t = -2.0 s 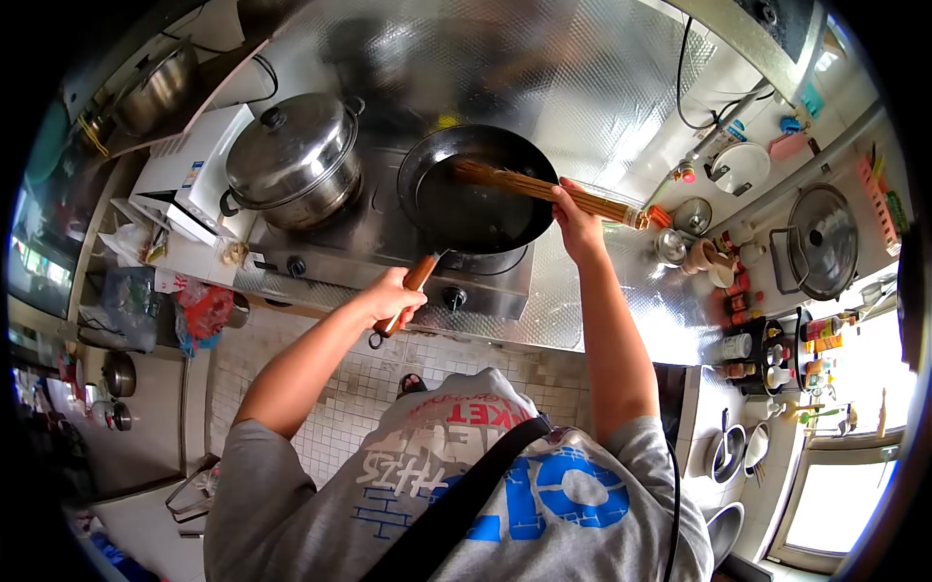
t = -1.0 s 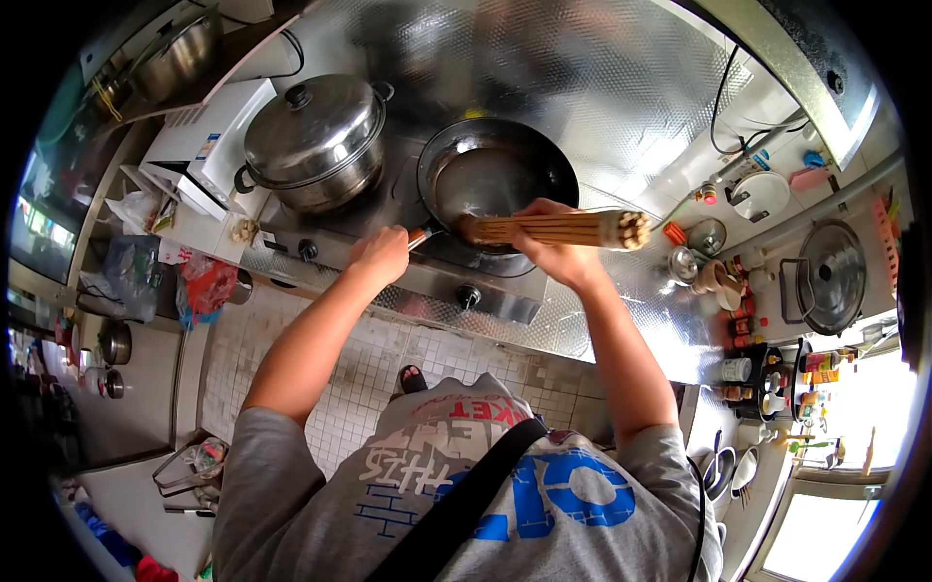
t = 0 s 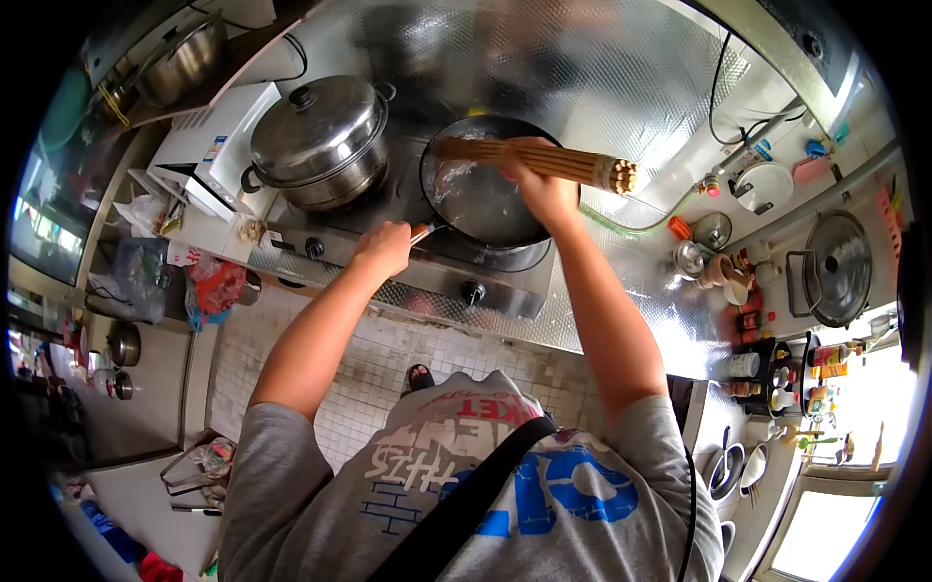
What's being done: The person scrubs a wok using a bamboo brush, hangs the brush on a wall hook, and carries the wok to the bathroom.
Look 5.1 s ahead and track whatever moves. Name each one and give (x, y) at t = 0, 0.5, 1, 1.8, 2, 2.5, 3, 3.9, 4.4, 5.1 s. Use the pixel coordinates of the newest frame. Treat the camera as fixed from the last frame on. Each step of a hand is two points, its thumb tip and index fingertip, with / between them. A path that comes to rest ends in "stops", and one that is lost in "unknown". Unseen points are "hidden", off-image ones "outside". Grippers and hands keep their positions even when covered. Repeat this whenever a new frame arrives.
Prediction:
bamboo wok brush: (536, 159) (526, 143) (523, 163) (543, 168) (527, 146) (494, 119) (510, 120) (543, 150) (509, 124) (538, 89)
right hand: (508, 152)/(510, 145) (499, 137)/(503, 136) (481, 176)/(486, 172) (516, 200)/(539, 192) (499, 193)/(512, 191) (457, 147)/(467, 150) (481, 134)/(499, 129) (498, 174)/(503, 169) (462, 157)/(463, 150) (507, 90)/(521, 90)

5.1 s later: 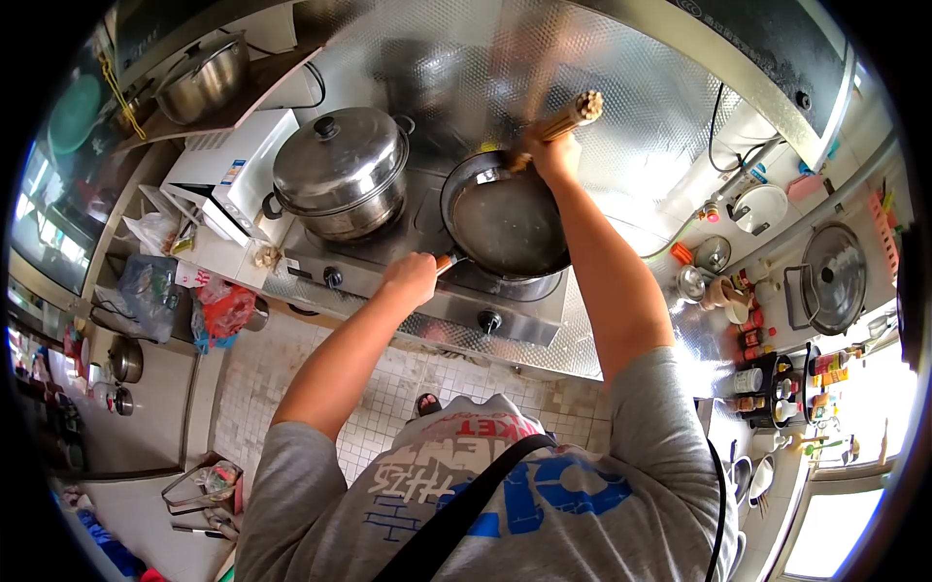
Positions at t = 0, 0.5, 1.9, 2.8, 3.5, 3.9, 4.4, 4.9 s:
bamboo wok brush: (553, 128) (577, 119) (561, 127) (616, 145) (580, 189) (541, 232) (593, 165) (600, 156)
right hand: (526, 129)/(538, 129) (543, 126)/(553, 128) (530, 137)/(536, 137) (590, 142)/(597, 145) (555, 175)/(566, 174) (521, 215)/(525, 199) (566, 162)/(572, 158) (553, 160)/(552, 155)

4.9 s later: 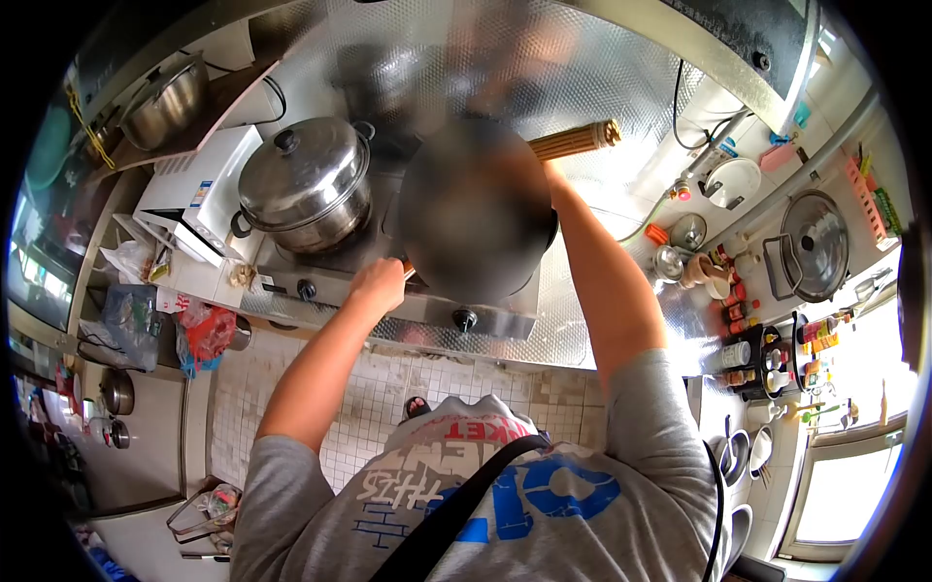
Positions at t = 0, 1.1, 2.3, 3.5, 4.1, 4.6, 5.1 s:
bamboo wok brush: (561, 144) (546, 123) (551, 130) (572, 125) (506, 202) (497, 247) (540, 179)
right hand: (513, 152)/(512, 148) (503, 131)/(512, 125) (521, 136)/(526, 128) (549, 146)/(558, 146) (501, 184)/(499, 167) (466, 248)/(462, 229) (508, 169)/(517, 161)

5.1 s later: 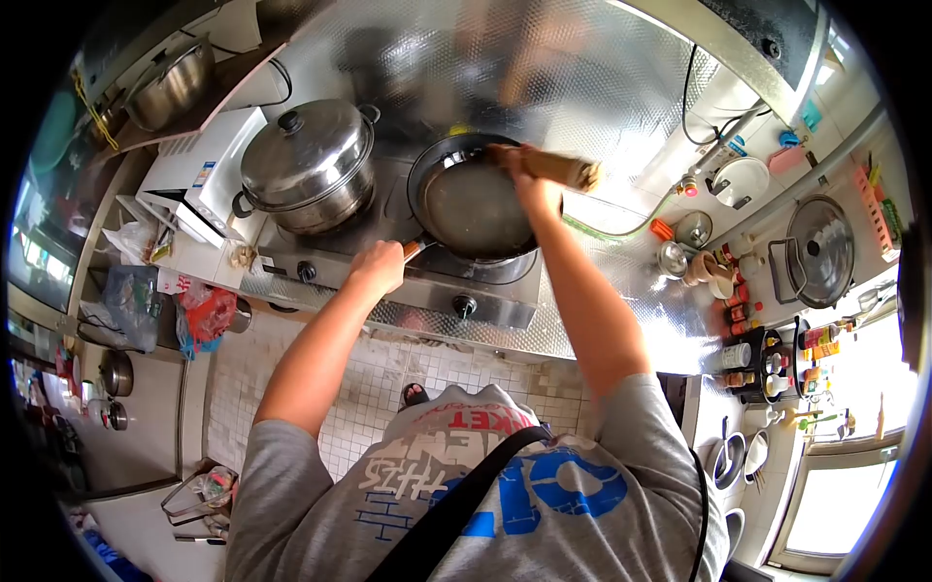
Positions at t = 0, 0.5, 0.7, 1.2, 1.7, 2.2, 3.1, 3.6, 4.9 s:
bamboo wok brush: (545, 166) (569, 157) (602, 147) (590, 127) (604, 135) (604, 153) (600, 123) (590, 141) (631, 290)
right hand: (513, 155)/(522, 147) (543, 173)/(542, 175) (580, 152)/(585, 154) (564, 138)/(572, 143) (581, 149)/(585, 148) (574, 178)/(577, 175) (572, 145)/(579, 140) (563, 164)/(565, 159) (632, 284)/(628, 280)

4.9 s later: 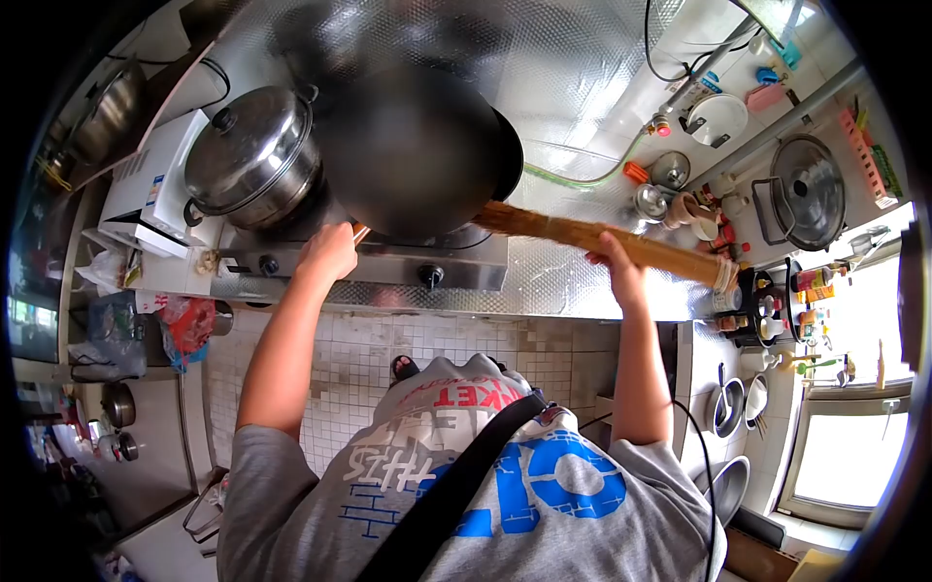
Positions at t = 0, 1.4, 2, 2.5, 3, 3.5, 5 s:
black wok with wooden handle: (444, 166) (434, 158) (437, 159) (434, 162) (435, 164) (406, 179) (411, 183)
bamboo wok brush: (604, 242) (520, 177) (565, 138) (547, 167) (541, 316) (563, 348) (579, 349)
left hand: (344, 250)/(344, 244) (343, 251)/(344, 245) (345, 251)/(342, 243) (345, 251)/(345, 245) (341, 255)/(340, 252) (336, 269)/(340, 251) (341, 268)/(335, 246)
right hand: (605, 235)/(600, 231) (464, 190)/(462, 175) (531, 153)/(530, 139) (492, 173)/(493, 151) (488, 288)/(495, 269) (517, 312)/(533, 294) (558, 309)/(571, 296)

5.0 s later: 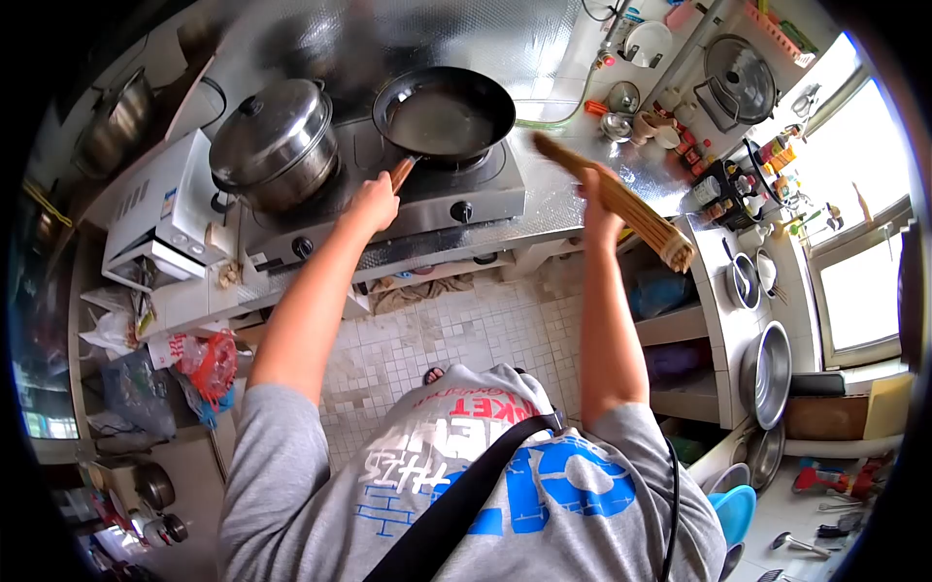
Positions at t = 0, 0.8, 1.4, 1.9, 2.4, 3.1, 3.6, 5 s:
bamboo wok brush: (615, 199) (626, 149) (631, 102) (499, 62) (470, 53) (448, 50) (532, 69) (529, 100)
left hand: (395, 200)/(383, 186) (408, 182)/(390, 174) (401, 182)/(386, 176) (399, 181)/(390, 179) (396, 180)/(390, 181) (398, 173)/(392, 182) (402, 171)/(392, 181) (403, 166)/(393, 180)
right hand: (588, 170)/(592, 163) (619, 139)/(612, 132) (610, 87)/(604, 83) (510, 87)/(513, 79) (447, 57)/(446, 55) (439, 88)/(440, 86) (507, 79)/(507, 72) (497, 106)/(496, 106)

